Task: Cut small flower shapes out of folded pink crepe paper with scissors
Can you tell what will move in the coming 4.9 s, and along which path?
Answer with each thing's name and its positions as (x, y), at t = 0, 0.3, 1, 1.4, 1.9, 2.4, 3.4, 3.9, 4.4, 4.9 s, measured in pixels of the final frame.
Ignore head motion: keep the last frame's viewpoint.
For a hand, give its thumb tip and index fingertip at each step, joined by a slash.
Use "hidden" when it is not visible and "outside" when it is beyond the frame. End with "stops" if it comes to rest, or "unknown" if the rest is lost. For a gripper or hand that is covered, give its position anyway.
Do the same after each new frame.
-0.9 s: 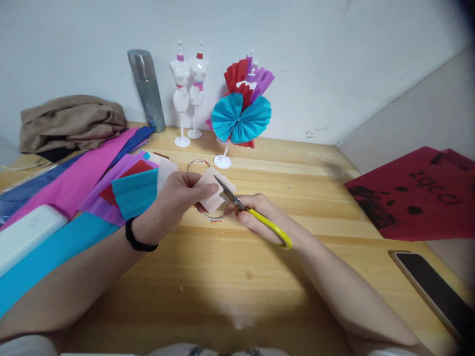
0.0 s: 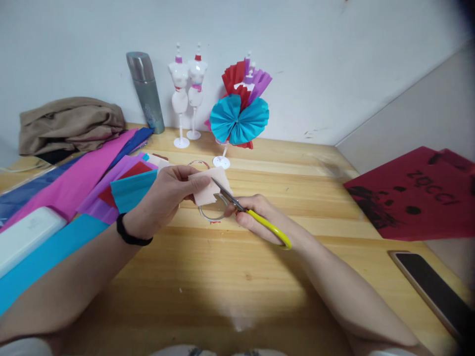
left hand: (217, 177)/(211, 185) (222, 183)/(217, 191) (217, 186)/(212, 198) (217, 185)/(210, 197) (218, 183)/(210, 197) (215, 180)/(208, 193) (218, 180)/(213, 193) stops

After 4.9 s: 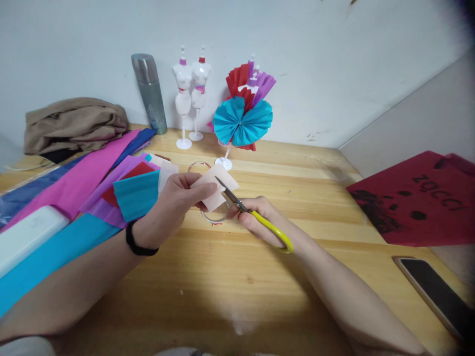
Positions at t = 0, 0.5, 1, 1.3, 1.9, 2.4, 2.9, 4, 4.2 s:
left hand: (225, 186)/(218, 194) (228, 189)/(219, 198) (229, 191)/(223, 202) (233, 193)/(227, 203) (233, 193)/(223, 206) (228, 194)/(221, 205) (229, 193)/(221, 201) (227, 189)/(220, 193) (226, 189)/(217, 193)

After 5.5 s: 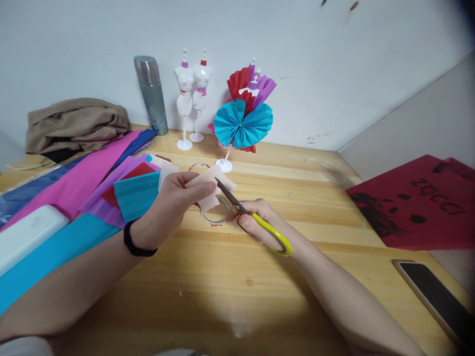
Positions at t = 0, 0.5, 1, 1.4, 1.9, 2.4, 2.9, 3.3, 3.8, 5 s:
right hand: (234, 215)/(229, 228) (231, 218)/(230, 229) (232, 218)/(227, 228) (236, 216)/(231, 229) (235, 217)/(236, 231) (238, 216)/(235, 229) (239, 215)/(238, 230) (238, 217)/(241, 232) (238, 219)/(239, 232) (231, 225)/(237, 232)

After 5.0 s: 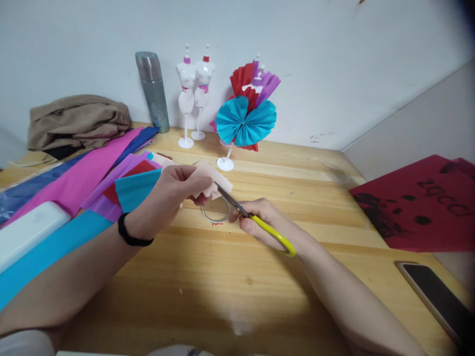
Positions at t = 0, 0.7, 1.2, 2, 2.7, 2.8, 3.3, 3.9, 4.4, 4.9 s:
left hand: (218, 178)/(216, 196) (218, 177)/(214, 196) (217, 179)/(213, 196) (219, 177)/(218, 192) (217, 176)/(216, 193) (217, 177)/(213, 196) (216, 180)/(210, 197) (212, 184)/(206, 198) (212, 185)/(208, 196) (216, 187)/(213, 194)

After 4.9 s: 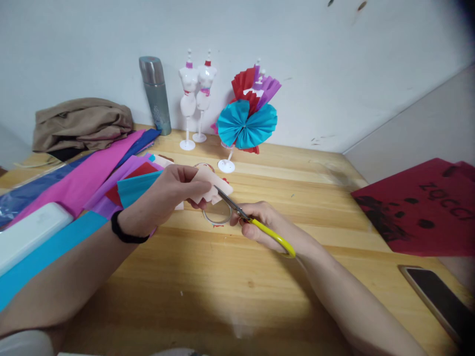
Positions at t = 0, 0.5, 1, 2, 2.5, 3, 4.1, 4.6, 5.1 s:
left hand: (217, 189)/(215, 196) (220, 190)/(213, 202) (224, 188)/(218, 199) (224, 190)/(219, 200) (224, 192)/(219, 204) (224, 193)/(218, 204) (224, 194)/(217, 207) (225, 190)/(218, 201) (223, 191)/(217, 202)
right hand: (234, 235)/(240, 233) (234, 226)/(240, 232) (233, 226)/(239, 232) (235, 221)/(238, 231) (238, 221)/(242, 232) (235, 222)/(239, 232) stops

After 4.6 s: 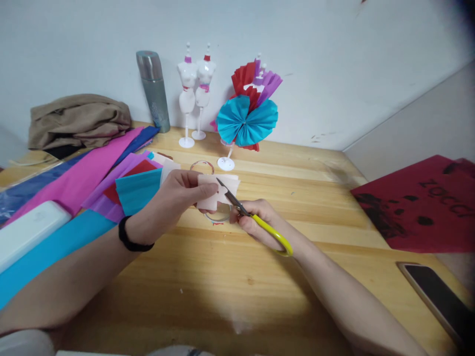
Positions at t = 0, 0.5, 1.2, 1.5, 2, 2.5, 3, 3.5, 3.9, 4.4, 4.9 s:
left hand: (225, 188)/(218, 199) (223, 189)/(217, 200) (223, 190)/(220, 201) (224, 191)/(219, 200) (223, 191)/(218, 199) (223, 189)/(217, 202) (223, 190)/(218, 200) (220, 189)/(215, 199) (218, 186)/(212, 198) (224, 185)/(218, 196) (221, 177)/(215, 198)

